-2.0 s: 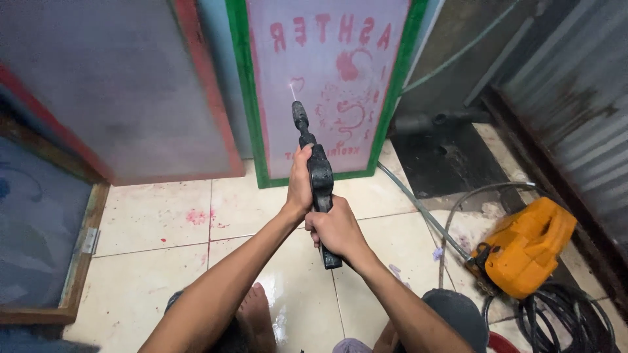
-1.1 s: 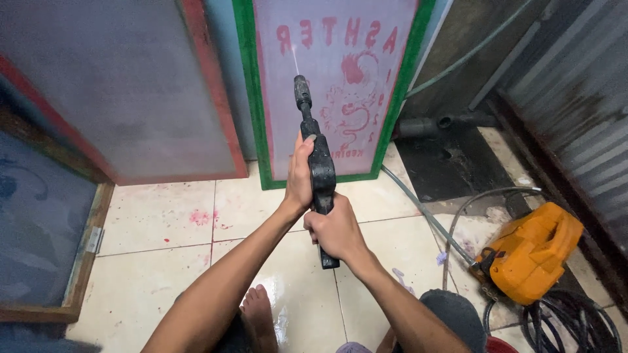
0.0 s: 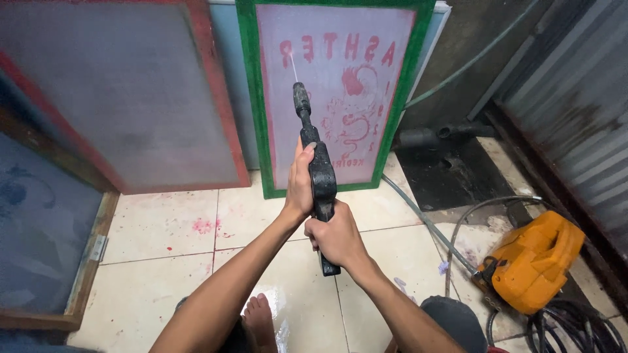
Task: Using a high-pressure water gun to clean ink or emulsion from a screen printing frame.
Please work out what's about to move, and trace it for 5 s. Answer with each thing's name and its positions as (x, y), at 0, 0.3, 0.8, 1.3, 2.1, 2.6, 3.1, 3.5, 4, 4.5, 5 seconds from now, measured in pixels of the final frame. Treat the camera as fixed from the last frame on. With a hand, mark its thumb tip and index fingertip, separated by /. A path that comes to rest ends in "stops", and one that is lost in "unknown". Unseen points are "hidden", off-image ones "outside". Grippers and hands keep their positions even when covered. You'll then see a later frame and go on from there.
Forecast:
black pressure washer spray gun: (322, 176) (323, 176) (324, 176) (323, 176) (319, 183) (307, 225) (301, 236) (299, 243) (299, 242) (299, 242) (320, 244)
left hand: (313, 151)/(310, 130) (316, 150)/(310, 129) (311, 153)/(305, 132) (313, 150)/(304, 129) (309, 156)/(308, 148) (296, 203)/(297, 199) (290, 208)/(289, 203) (289, 217)/(290, 213) (285, 216)/(283, 214) (282, 218)/(281, 217) (316, 219)/(314, 216)
right hand: (310, 230)/(311, 227) (312, 230)/(311, 226) (310, 230)/(312, 230) (313, 230)/(311, 230) (304, 231)/(307, 230) (294, 268)/(295, 268) (291, 282)/(293, 283) (291, 289)/(292, 290) (293, 287)/(293, 287) (294, 286)/(294, 286) (301, 285)/(302, 285)

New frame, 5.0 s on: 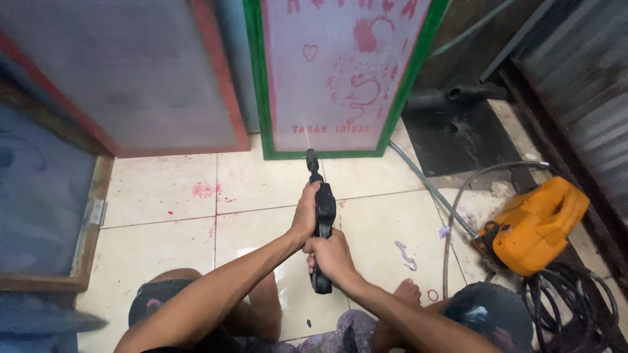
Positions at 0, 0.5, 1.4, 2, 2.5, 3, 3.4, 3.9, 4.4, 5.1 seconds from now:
black pressure washer spray gun: (325, 208) (327, 210) (325, 211) (360, 216) (360, 218) (360, 219) (365, 223) (365, 224) (367, 221) (386, 225)
left hand: (321, 182)/(318, 180) (322, 182)/(315, 180) (320, 182)/(318, 184) (364, 183)/(354, 189) (362, 186)/(352, 189) (362, 189)/(353, 192) (367, 193)/(358, 195) (368, 191)/(351, 194) (373, 187)/(352, 190) (398, 197)/(378, 199)
right hand: (306, 248)/(307, 249) (314, 253)/(314, 254) (309, 251)/(309, 251) (334, 246)/(335, 245) (333, 249)/(333, 249) (331, 247)/(332, 248) (335, 252)/(335, 256) (338, 249)/(339, 249) (339, 248)/(340, 248) (354, 247)/(354, 247)

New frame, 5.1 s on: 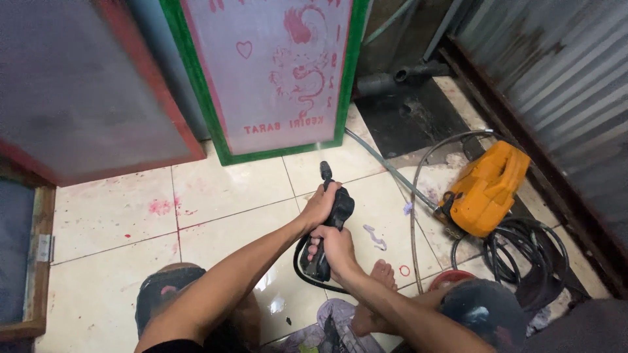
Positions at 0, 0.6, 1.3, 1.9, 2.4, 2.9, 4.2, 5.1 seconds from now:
black pressure washer spray gun: (341, 211) (345, 208) (346, 208) (346, 207) (346, 208) (348, 211) (343, 201) (327, 193)
left hand: (346, 181)/(333, 187) (352, 176)/(332, 178) (351, 176)/(331, 178) (356, 175)/(335, 177) (352, 176)/(333, 177) (351, 181)/(337, 184) (348, 167)/(330, 163) (323, 163)/(316, 156)

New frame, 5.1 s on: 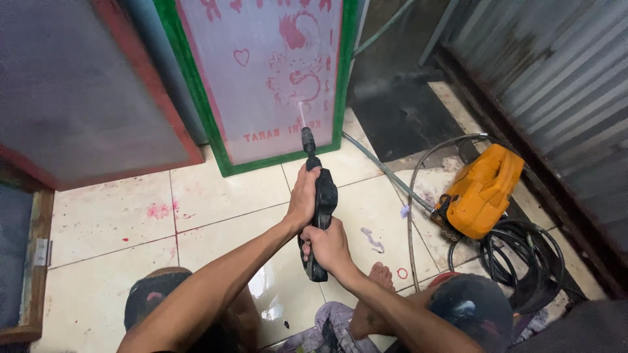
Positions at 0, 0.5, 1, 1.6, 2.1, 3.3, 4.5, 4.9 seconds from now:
black pressure washer spray gun: (325, 196) (319, 190) (320, 190) (325, 186) (325, 185) (326, 185) (315, 182) (308, 187)
left hand: (321, 166)/(313, 160) (308, 161)/(301, 158) (318, 157)/(312, 154) (315, 156)/(312, 151) (317, 155)/(313, 150) (316, 157)/(311, 151) (302, 159)/(298, 146) (298, 157)/(292, 151)

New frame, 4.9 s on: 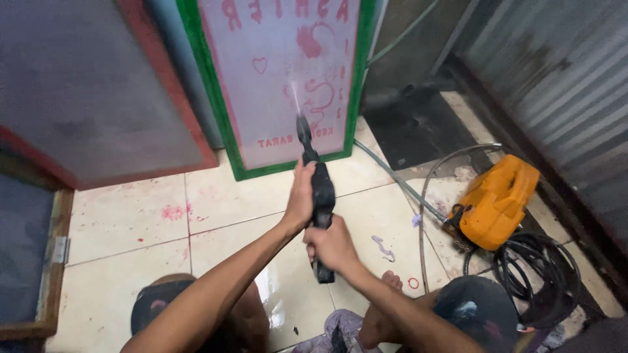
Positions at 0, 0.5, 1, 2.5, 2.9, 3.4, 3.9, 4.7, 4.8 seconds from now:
black pressure washer spray gun: (322, 191) (319, 224) (332, 222) (383, 119) (352, 129) (303, 133) (266, 160) (344, 163) (353, 165)
left hand: (314, 162)/(306, 155) (279, 137)/(303, 142) (291, 126)/(311, 123) (373, 138)/(373, 91) (336, 144)/(334, 90) (285, 141)/(274, 90) (247, 161)/(241, 120) (326, 160)/(330, 123) (336, 160)/(341, 123)
right hand: (305, 237)/(307, 242) (306, 297)/(312, 278) (316, 295)/(322, 271) (345, 175)/(352, 160) (327, 194)/(330, 165) (283, 202)/(284, 171) (250, 222)/(258, 200) (309, 213)/(316, 200) (316, 213)/(324, 199)

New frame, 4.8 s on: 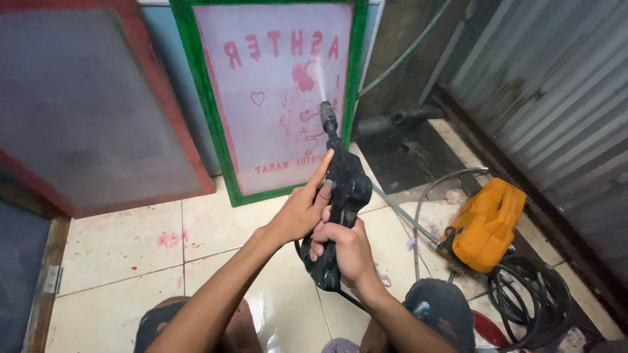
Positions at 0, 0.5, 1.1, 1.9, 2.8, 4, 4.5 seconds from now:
black pressure washer spray gun: (345, 188) (374, 199) (340, 198) (292, 199) (297, 219) (337, 223) (284, 226)
left hand: (330, 184)/(333, 151) (362, 194)/(368, 162) (329, 191)/(329, 158) (281, 197)/(274, 158) (279, 215)/(283, 180) (324, 208)/(328, 182) (266, 214)/(261, 183)
right hand: (312, 234)/(319, 221) (339, 236)/(346, 227) (321, 239)/(328, 230) (280, 254)/(283, 237) (269, 274)/(278, 271) (312, 259)/(321, 254) (269, 274)/(277, 262)

